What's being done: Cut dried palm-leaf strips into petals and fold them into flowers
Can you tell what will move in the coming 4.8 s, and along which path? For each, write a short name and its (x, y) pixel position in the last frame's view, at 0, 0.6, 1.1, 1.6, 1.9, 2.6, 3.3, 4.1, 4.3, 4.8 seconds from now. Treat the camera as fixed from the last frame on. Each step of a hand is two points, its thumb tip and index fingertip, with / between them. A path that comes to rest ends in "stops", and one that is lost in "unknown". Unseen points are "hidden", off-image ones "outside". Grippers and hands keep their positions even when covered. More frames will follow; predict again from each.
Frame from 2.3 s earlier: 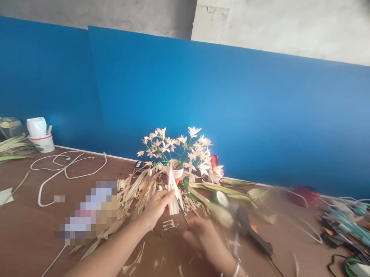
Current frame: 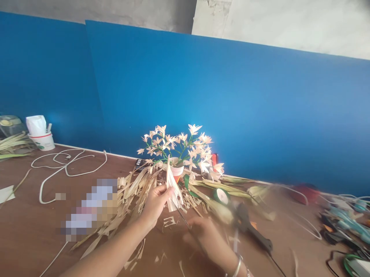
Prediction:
right hand: (183, 238)/(184, 233) (182, 234)/(185, 231) (185, 232)/(187, 229) (182, 232)/(186, 229) (181, 231)/(185, 229) (188, 234)/(190, 231) (187, 232)/(190, 232) (184, 237)/(189, 233) (184, 235)/(190, 232) (186, 227)/(188, 235)

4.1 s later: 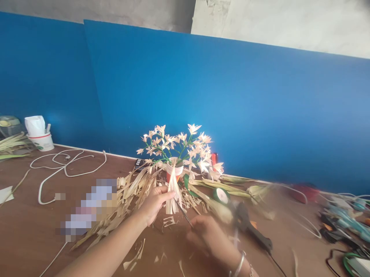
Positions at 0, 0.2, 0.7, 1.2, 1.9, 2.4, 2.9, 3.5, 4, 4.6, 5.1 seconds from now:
pale dried leaf strip: (173, 189) (174, 187) (174, 189) (174, 189) (171, 184) (164, 184) (159, 183) (163, 187) (164, 187) (167, 186) (169, 185)
left hand: (178, 193)/(179, 194) (177, 192)/(178, 194) (178, 194)/(180, 193) (178, 194)/(180, 193) (175, 188)/(177, 186) (173, 187)/(171, 186) (169, 186)/(166, 183) (174, 190)/(172, 186) (175, 190)/(173, 186) stops
right hand: (184, 236)/(189, 233) (184, 235)/(189, 231) (186, 227)/(188, 235) (187, 226)/(188, 233) (186, 232)/(190, 230) (186, 235)/(188, 233) (188, 233)/(189, 233) stops

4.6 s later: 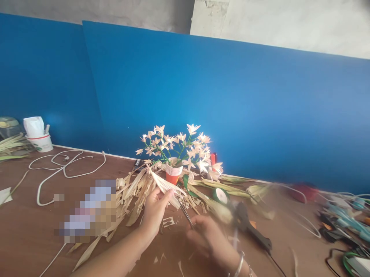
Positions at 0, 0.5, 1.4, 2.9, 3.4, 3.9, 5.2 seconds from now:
pale dried leaf strip: (166, 186) (168, 185) (173, 187) (173, 190) (173, 189) (171, 186) (168, 187)
left hand: (173, 189)/(173, 187) (174, 189)/(174, 188) (178, 194)/(179, 191) (177, 193)/(178, 192) (177, 193)/(178, 193) (177, 191)/(177, 192) (176, 192)/(174, 194)
right hand: (184, 231)/(189, 231) (187, 232)/(190, 232) (186, 233)/(192, 238) (186, 243)/(190, 243) (187, 243)/(191, 242) (186, 238)/(191, 238) (185, 234)/(190, 235)

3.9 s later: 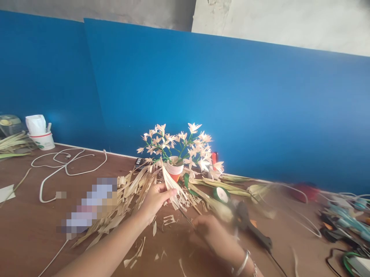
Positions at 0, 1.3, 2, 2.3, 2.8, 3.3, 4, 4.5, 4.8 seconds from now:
pale dried leaf strip: (172, 185) (169, 186) (166, 188) (166, 188) (165, 189) (171, 185) (178, 189) stops
left hand: (178, 190)/(178, 190) (177, 190)/(175, 193) (176, 191)/(174, 194) (176, 191)/(174, 195) (174, 192)/(174, 194) (174, 189)/(174, 193) (180, 194)/(180, 196) stops

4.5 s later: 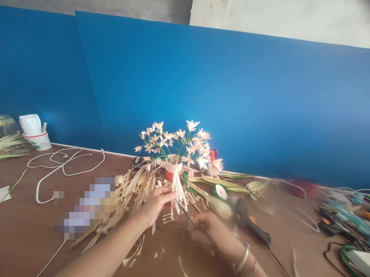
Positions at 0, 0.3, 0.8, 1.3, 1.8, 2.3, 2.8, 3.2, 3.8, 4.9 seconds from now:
pale dried leaf strip: (178, 189) (178, 189) (176, 187) (179, 191) (179, 195) (178, 200) (180, 197) (186, 199) (184, 199) (180, 195)
metal scissors: (188, 216) (188, 215) (188, 216) (198, 210) (203, 204) (204, 202) (204, 202) (205, 202) (200, 207) (207, 202)
left hand: (179, 194)/(179, 197) (180, 193)/(178, 196) (178, 192)/(177, 193) (187, 203)/(185, 201) (192, 209)/(190, 214) (193, 217)/(194, 218) (187, 208)/(188, 217) (190, 215)/(191, 225) (187, 212)/(188, 218) (187, 201)/(182, 213)
right hand: (189, 234)/(191, 232) (189, 235)/(191, 232) (191, 229)/(192, 233) (187, 212)/(192, 213) (191, 213)/(196, 208) (196, 210)/(198, 205) (195, 213)/(196, 204) (193, 214)/(195, 208) (189, 220)/(192, 210) (196, 216)/(196, 208)

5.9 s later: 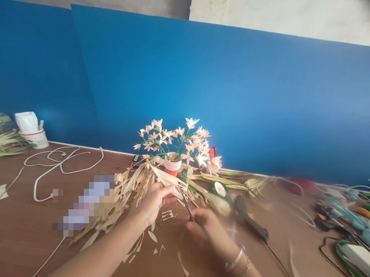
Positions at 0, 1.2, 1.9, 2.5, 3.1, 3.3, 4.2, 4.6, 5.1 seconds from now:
pale dried leaf strip: (168, 179) (170, 179) (170, 180) (171, 180) (172, 183) (172, 183) (174, 187) (174, 186) (174, 182)
metal scissors: (189, 210) (189, 209) (187, 209) (186, 212) (184, 214) stops
left hand: (177, 186)/(177, 183) (175, 184)/(174, 186) (174, 184)/(174, 187) (174, 186)/(173, 190) (175, 190)/(172, 196) (176, 190)/(172, 197) (177, 195)/(172, 199) (175, 192)/(171, 198) (175, 188)/(170, 195)
right hand: (187, 223)/(185, 222) (185, 219)/(187, 223) (183, 223)/(187, 227) (182, 226)/(187, 230) (184, 232)/(187, 237) (185, 232)/(188, 238) (187, 234)/(188, 240) stops

